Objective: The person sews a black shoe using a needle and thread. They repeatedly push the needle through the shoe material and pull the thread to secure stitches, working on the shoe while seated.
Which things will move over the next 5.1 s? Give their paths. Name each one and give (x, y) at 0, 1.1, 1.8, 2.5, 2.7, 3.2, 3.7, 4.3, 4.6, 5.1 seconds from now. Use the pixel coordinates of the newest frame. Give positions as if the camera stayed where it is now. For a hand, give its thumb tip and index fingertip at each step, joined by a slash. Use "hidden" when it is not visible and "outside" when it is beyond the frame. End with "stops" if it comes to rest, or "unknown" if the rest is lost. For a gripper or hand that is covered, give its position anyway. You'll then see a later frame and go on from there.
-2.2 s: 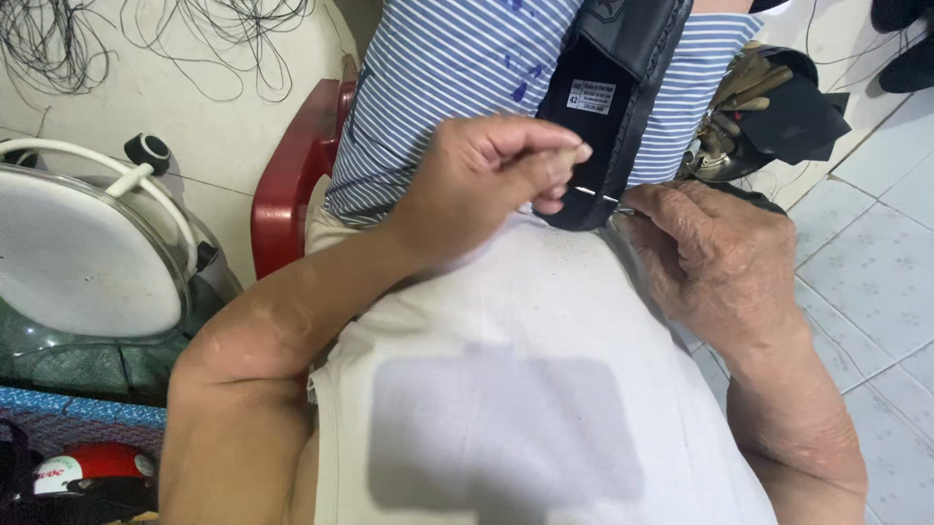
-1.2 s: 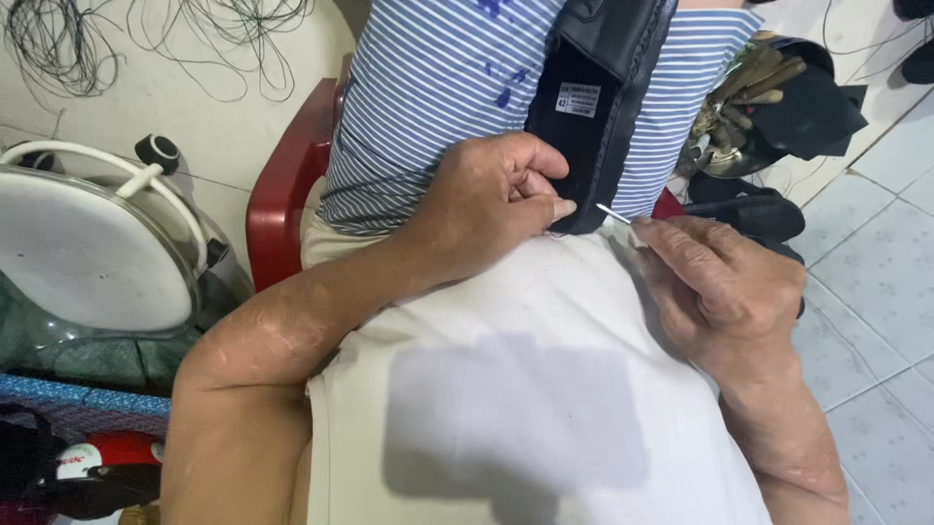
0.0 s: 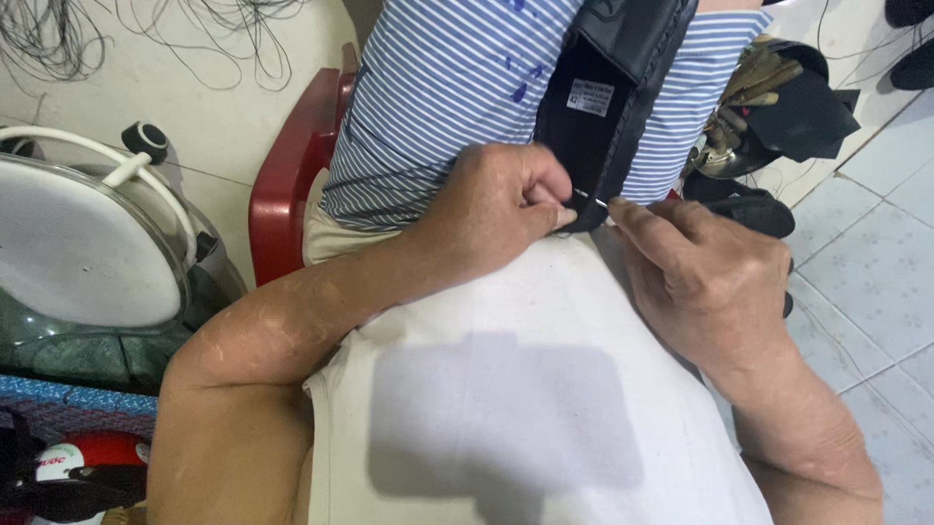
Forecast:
black slip-on sandal: (610, 80) (628, 81) (632, 75) (660, 72) (644, 67) (626, 72) (626, 72) (625, 72) (619, 67) (623, 77)
wooden-handled sewing awl: (625, 213) (759, 253) (872, 111) (762, 182) (759, 156) (759, 219) (655, 214) (660, 199) (616, 191) (637, 197)
black sewing thread: (560, 201) (570, 204) (546, 183) (666, 194) (673, 179) (561, 183) (521, 232) (514, 203) (505, 200) (506, 191)
left hand: (574, 214)/(566, 204) (585, 209)/(569, 205) (564, 185)/(521, 223) (593, 177)/(597, 209) (569, 155)/(558, 196) (535, 191)/(530, 198) (556, 192)/(542, 152) (596, 221)/(602, 153) (592, 218)/(595, 152) (514, 244)/(483, 233)
right hand: (633, 215)/(618, 204) (705, 267)/(693, 244) (802, 83)/(807, 100) (727, 187)/(701, 178) (709, 178)/(694, 203) (731, 243)/(714, 193) (658, 224)/(658, 210) (700, 206)/(657, 200) (619, 196)/(617, 188) (650, 182)/(645, 194)

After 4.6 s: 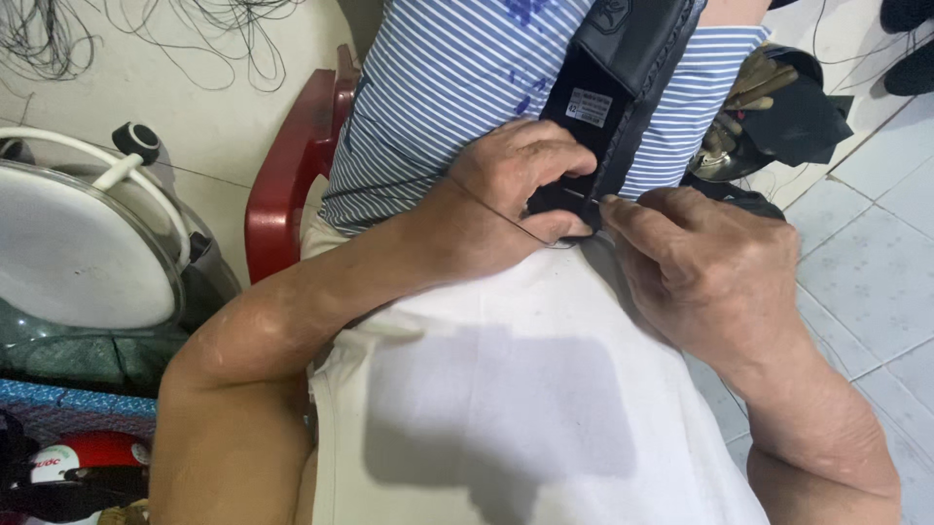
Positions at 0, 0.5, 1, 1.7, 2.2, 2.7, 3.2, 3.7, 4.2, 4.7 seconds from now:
black slip-on sandal: (614, 83) (618, 91) (620, 85) (629, 78) (624, 73) (625, 82) (630, 80) (632, 78) (664, 75) (644, 80)
wooden-handled sewing awl: (610, 206) (631, 211) (632, 209) (645, 216) (718, 256) (813, 249) (675, 246) (914, 87) (731, 209) (754, 209)
black sewing thread: (499, 213) (499, 208) (536, 199) (565, 209) (572, 198) (655, 224) (560, 213) (543, 187) (637, 194) (631, 208)
left hand: (586, 232)/(589, 168) (508, 265)/(477, 253) (582, 203)/(588, 230) (578, 212)/(569, 222) (572, 178)/(580, 186) (589, 206)/(567, 221) (590, 221)/(551, 249) (400, 82)/(376, 151) (589, 187)/(598, 217) (614, 181)/(615, 210)
right hand: (613, 210)/(611, 202) (644, 197)/(639, 209) (643, 206)/(640, 203) (636, 223)/(650, 203) (650, 250)/(681, 206) (741, 271)/(718, 241) (605, 236)/(599, 206) (908, 66)/(898, 91) (707, 202)/(674, 161) (689, 193)/(691, 210)

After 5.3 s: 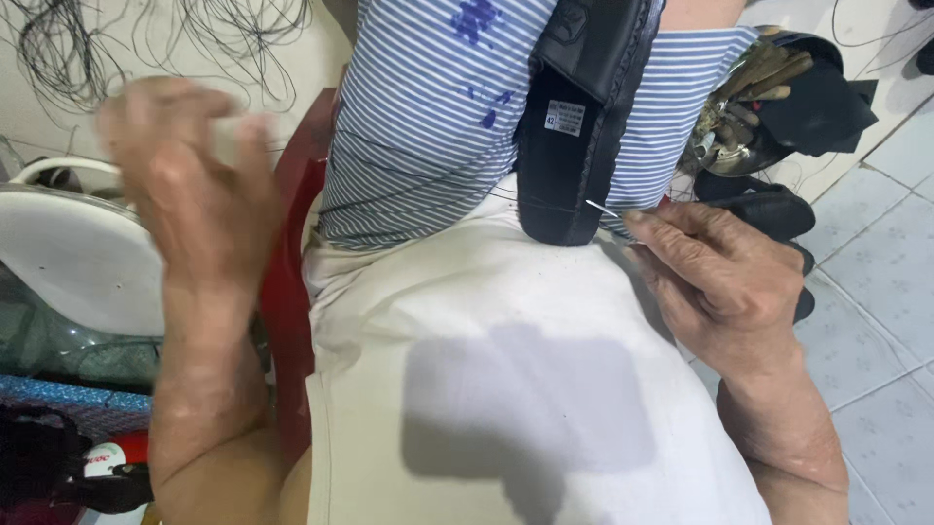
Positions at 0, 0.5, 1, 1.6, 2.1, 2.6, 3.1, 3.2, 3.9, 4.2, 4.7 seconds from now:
black slip-on sandal: (585, 93) (592, 92) (588, 86) (589, 85) (601, 82) (597, 79) (598, 87) (595, 86) (590, 81) (601, 86) (595, 75)
wooden-handled sewing awl: (633, 222) (647, 215) (607, 203) (605, 200) (635, 210) (698, 245) (765, 201) (736, 202) outside (713, 209) (727, 184)
black sewing thread: (474, 193) (380, 203) (380, 203) (531, 189) (563, 199) (569, 193) (550, 204) (538, 203) (535, 184) (645, 183) (626, 188)
left hand: (264, 112)/(232, 112) (580, 244)/(576, 177) (571, 236)/(564, 173) (503, 181)/(529, 200) (563, 202)/(562, 205) (555, 177)/(561, 187) (564, 213)/(535, 237) (560, 212)/(528, 240) (316, 80)/(281, 58) (565, 230)/(552, 225) (567, 173)/(579, 192)
right hand: (634, 239)/(635, 218) (671, 212)/(641, 212) (652, 201)/(606, 207) (611, 200)/(607, 193) (646, 213)/(638, 199) (631, 232)/(635, 211) (715, 243)/(675, 229) (670, 247)/(635, 228) (916, 93)/(912, 119) (671, 213)/(635, 176) (662, 198)/(659, 225)

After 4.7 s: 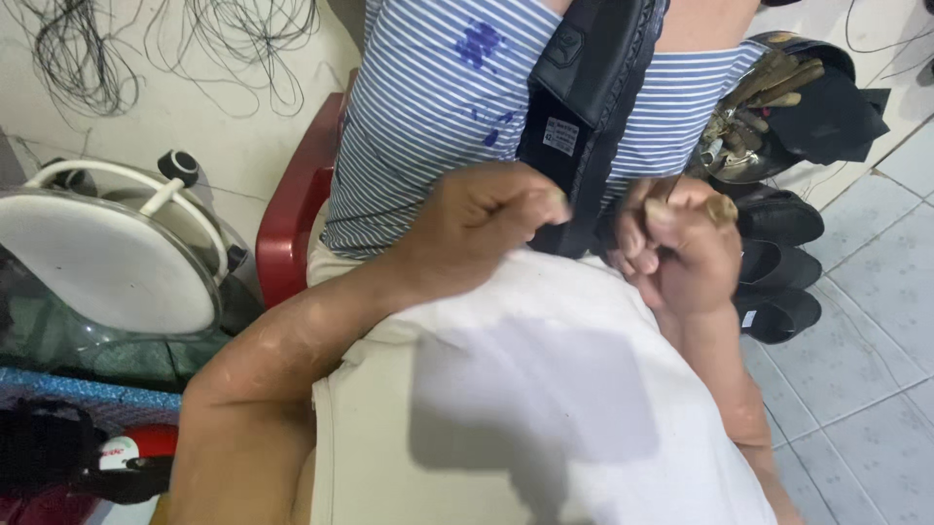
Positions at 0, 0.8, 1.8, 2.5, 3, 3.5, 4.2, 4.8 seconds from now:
black slip-on sandal: (587, 105) (587, 112) (595, 105) (555, 108) (594, 101) (604, 93) (599, 102) (588, 101)
wooden-handled sewing awl: (718, 210) (637, 232) (634, 220) (611, 213) (615, 213) (694, 273) (755, 231) (626, 259)
black sewing thread: (620, 209) (534, 204) (377, 212) (532, 215) (548, 212) (551, 183) (543, 214) (519, 224)
left hand: (558, 200)/(571, 216) (552, 256)/(536, 176) (580, 256)/(577, 184) (517, 226)/(537, 238) (555, 216)/(553, 222) (550, 184)/(560, 170) (561, 222)/(528, 241) (539, 241)/(510, 257)
right hand: (653, 222)/(651, 247) (649, 250)/(638, 234) (668, 222)/(627, 229) (622, 208)/(615, 207) (620, 208)/(621, 207) (629, 260)/(656, 222) (697, 263)/(666, 254) (555, 239)/(560, 218)

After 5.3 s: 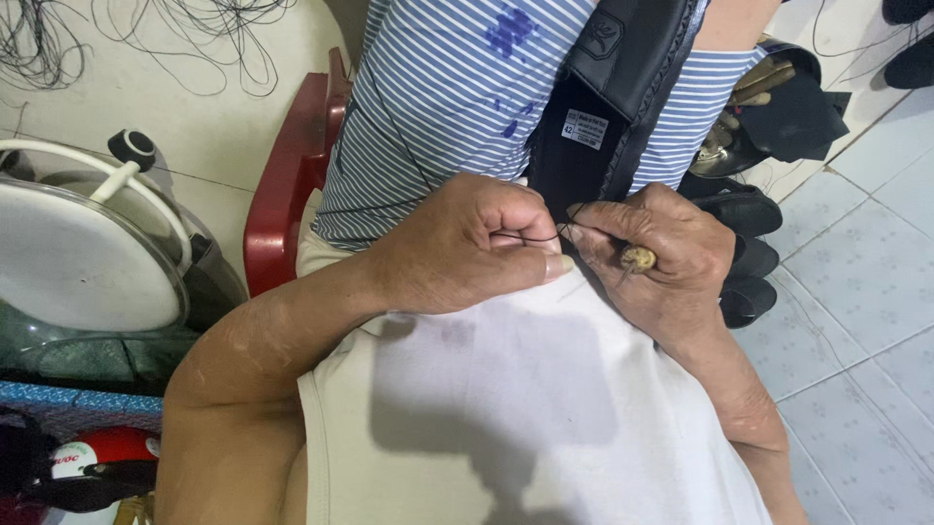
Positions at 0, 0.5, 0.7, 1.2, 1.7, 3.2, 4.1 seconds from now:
black slip-on sandal: (611, 101) (611, 101) (611, 101) (634, 105) (624, 102) (621, 101) (614, 102)
wooden-handled sewing awl: (636, 258) (894, 98) (889, 147) (765, 185) (746, 241) (671, 207) (642, 192)
black sewing thread: (543, 238) (544, 183) (540, 183) (583, 183) (635, 240) (388, 213) (572, 201)
left hand: (564, 263)/(531, 275) (431, 136)/(405, 213) (249, 39)/(263, 16) (589, 183)/(614, 210) (623, 231)/(593, 246) (614, 233)/(615, 156) (579, 210)/(592, 217)
right hand: (569, 223)/(578, 214) (858, 80)/(873, 80) (856, 123)/(860, 120) (742, 194)/(710, 220) (690, 233)/(682, 231) (699, 211)/(667, 207) (638, 193)/(642, 192)

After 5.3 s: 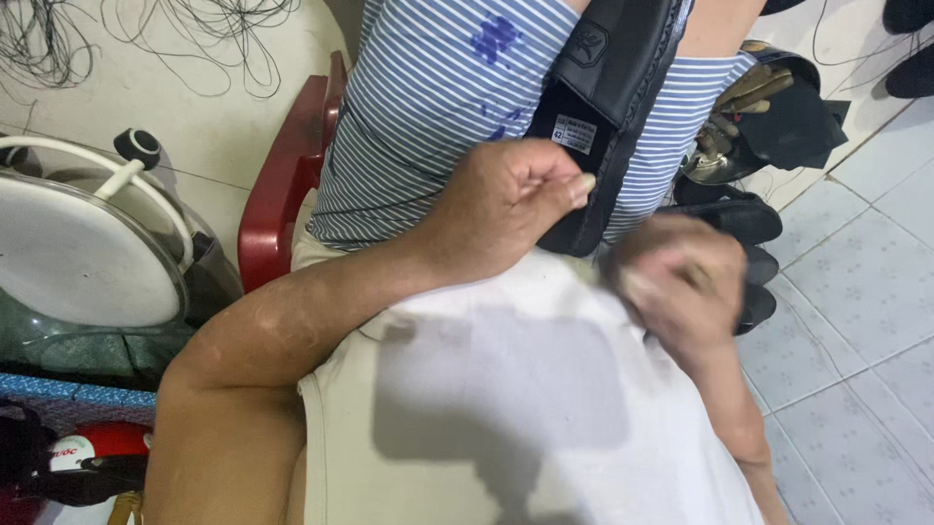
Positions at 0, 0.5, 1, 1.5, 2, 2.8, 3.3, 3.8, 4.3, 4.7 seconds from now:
black slip-on sandal: (600, 105) (602, 113) (608, 111) (603, 107) (603, 107) (599, 115) (606, 118) (614, 136) (586, 181) (582, 188)
wooden-handled sewing awl: (689, 274) (639, 280) (760, 261) (692, 228) (861, 146) (726, 221) (663, 248) (659, 294) (650, 307) (599, 281)
black sewing thread: (587, 182) (574, 184) (637, 219) (571, 212) (535, 178) (573, 176) (638, 210) (605, 258) (392, 203) (360, 275)
left hand: (587, 186)/(570, 211) (581, 183)/(543, 214) (575, 212)/(544, 224) (572, 225)/(545, 244) (331, 82)/(291, 50) (581, 162)/(570, 195) (595, 266)/(581, 223) (587, 277)/(572, 261) (233, 89)/(229, 107) (545, 293)/(553, 237)
right hand: (645, 275)/(653, 291) (594, 243)/(603, 230) (691, 274)/(682, 258) (611, 197)/(615, 196) (819, 129)/(820, 132) (660, 193)/(649, 219) (598, 214)/(608, 245) (615, 243)/(611, 266) (638, 323)/(653, 273) (596, 287)/(597, 280)

